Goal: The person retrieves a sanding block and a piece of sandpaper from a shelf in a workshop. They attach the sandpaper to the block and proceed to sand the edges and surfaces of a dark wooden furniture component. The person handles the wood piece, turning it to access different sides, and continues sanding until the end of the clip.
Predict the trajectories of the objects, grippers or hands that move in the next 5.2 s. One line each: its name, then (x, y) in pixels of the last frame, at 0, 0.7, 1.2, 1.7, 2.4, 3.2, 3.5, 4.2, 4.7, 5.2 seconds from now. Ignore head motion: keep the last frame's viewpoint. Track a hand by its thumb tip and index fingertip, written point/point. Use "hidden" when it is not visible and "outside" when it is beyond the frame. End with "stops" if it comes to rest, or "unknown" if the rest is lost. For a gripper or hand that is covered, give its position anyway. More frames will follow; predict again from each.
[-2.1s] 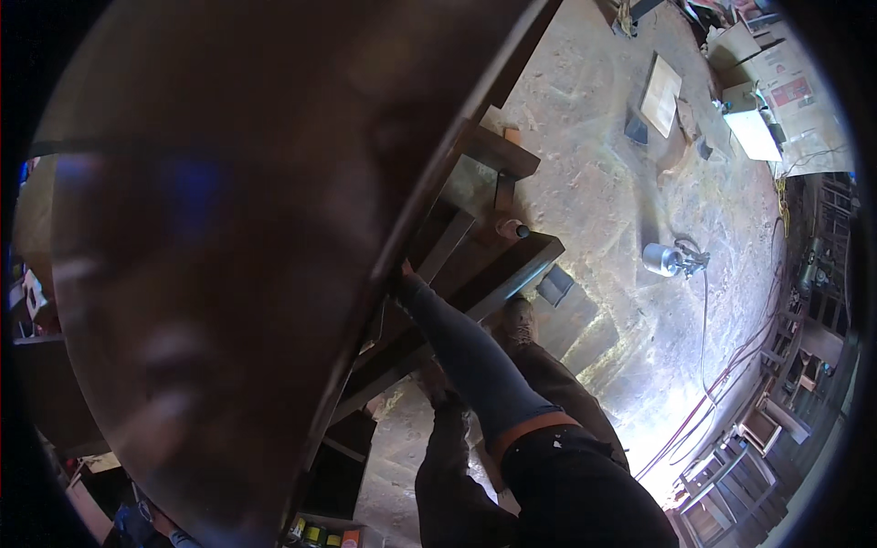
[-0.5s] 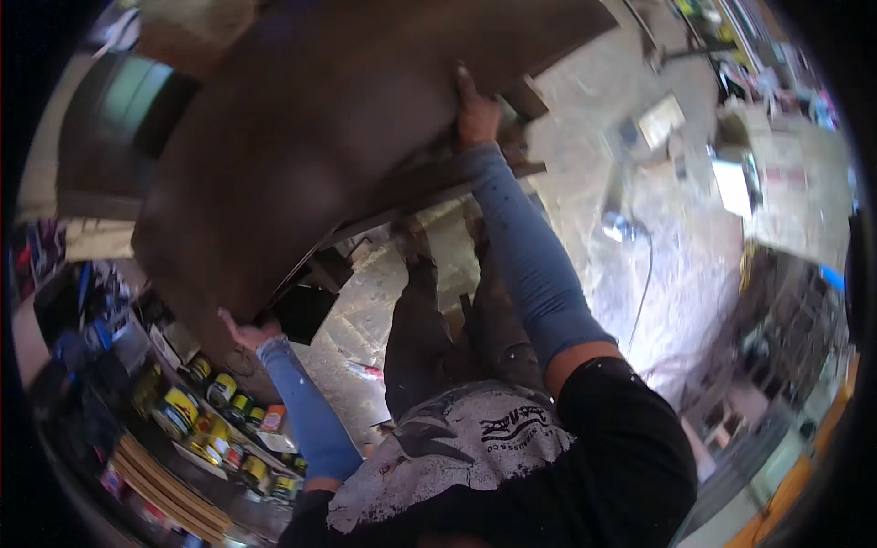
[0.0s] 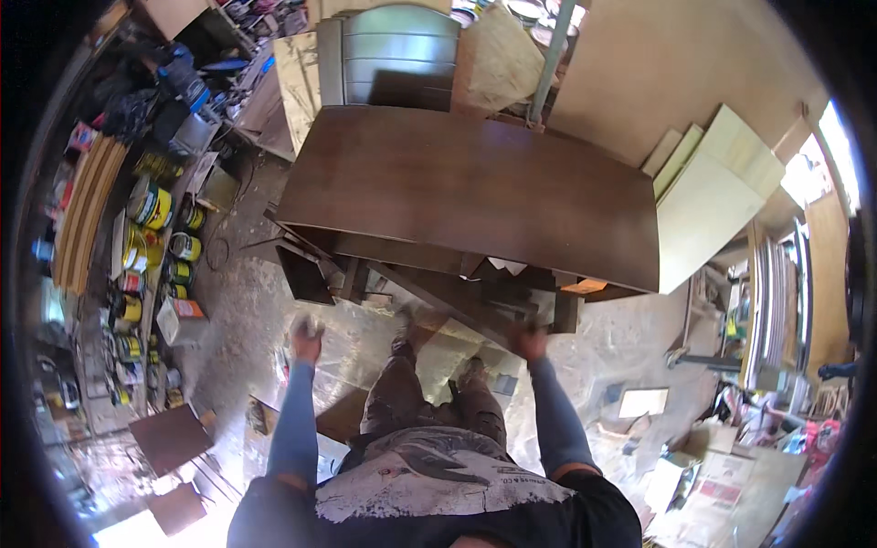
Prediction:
bundle of long dark wooden planks: (330, 62) (330, 62) (330, 62) (330, 62) (330, 62) (330, 62) (330, 62) (333, 85) (333, 84) (318, 83)
left hand: (317, 335)/(304, 323) (287, 422)/(287, 420) (318, 453)/(319, 452) (267, 452)/(273, 451) (187, 341)/(193, 341) (225, 141)/(233, 143) (289, 79)/(298, 70) (353, 34)/(374, 13) (349, 39)/(367, 18) (324, 44)/(345, 23)
right hand: (513, 333)/(517, 328) (440, 336)/(455, 338) (475, 346)/(484, 339) (295, 306)/(306, 305) (293, 306)/(298, 311) (215, 357)/(219, 360) (203, 341)/(208, 345) (171, 254)/(174, 258) (181, 246)/(184, 251) (184, 231)/(186, 239)

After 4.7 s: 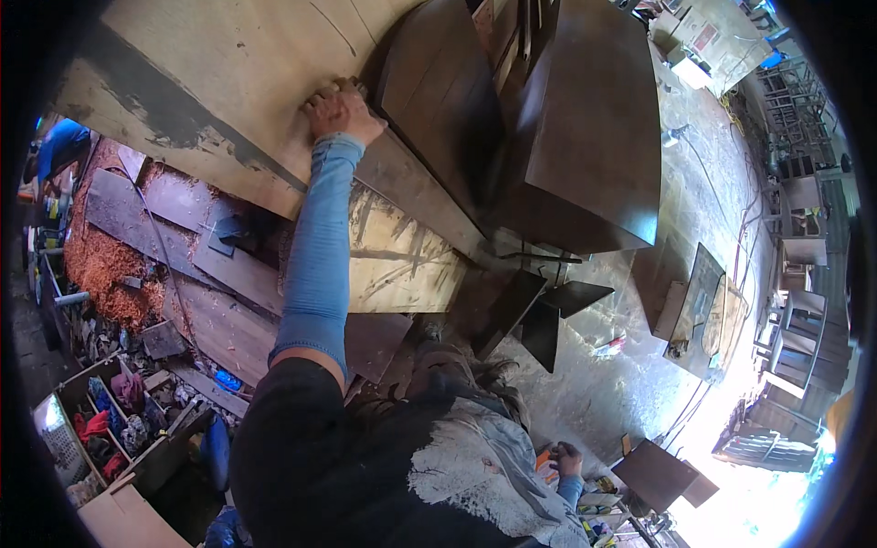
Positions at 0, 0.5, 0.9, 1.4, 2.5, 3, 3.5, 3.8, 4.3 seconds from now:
bundle of long dark wooden planks: (418, 189) (407, 215) (443, 264) (505, 284) (529, 426) (641, 476) outside outside outside
left hand: (379, 123)/(344, 85) (364, 172)/(323, 129) (455, 294)/(416, 245) (467, 339)/(438, 260) (506, 495)/(523, 485) (597, 523)/(608, 514) outside outside outside/(575, 546)
right hand: (560, 451)/(560, 448) (541, 452)/(543, 450) (514, 287)/(499, 245) (541, 231)/(498, 226) outside/(653, 543) outside outside outside outside

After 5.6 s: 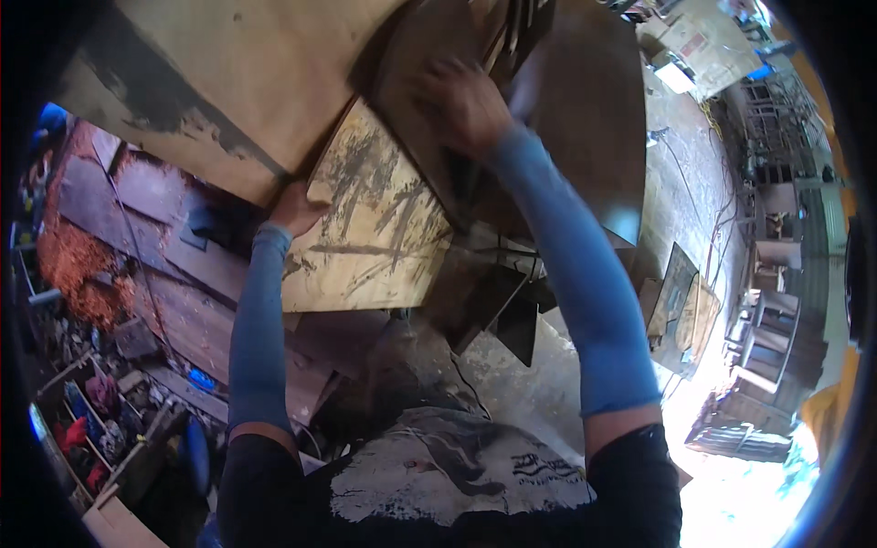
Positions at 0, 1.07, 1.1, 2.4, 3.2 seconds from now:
dark arched grooved wooden panel: (422, 103) (395, 118) (407, 112) (401, 148) (490, 320)
stained pale plywood board: (367, 219) (370, 179) (370, 179) (370, 179) hidden
left hand: (328, 203)/(311, 187) (389, 48)/(388, 40) (401, 42)/(396, 32) (315, 60)/(308, 43) (479, 385)/(487, 377)
right hand: (424, 106)/(418, 84) (419, 100)/(410, 86) (418, 102)/(407, 87) (502, 394)/(508, 388) (481, 512)/(474, 531)

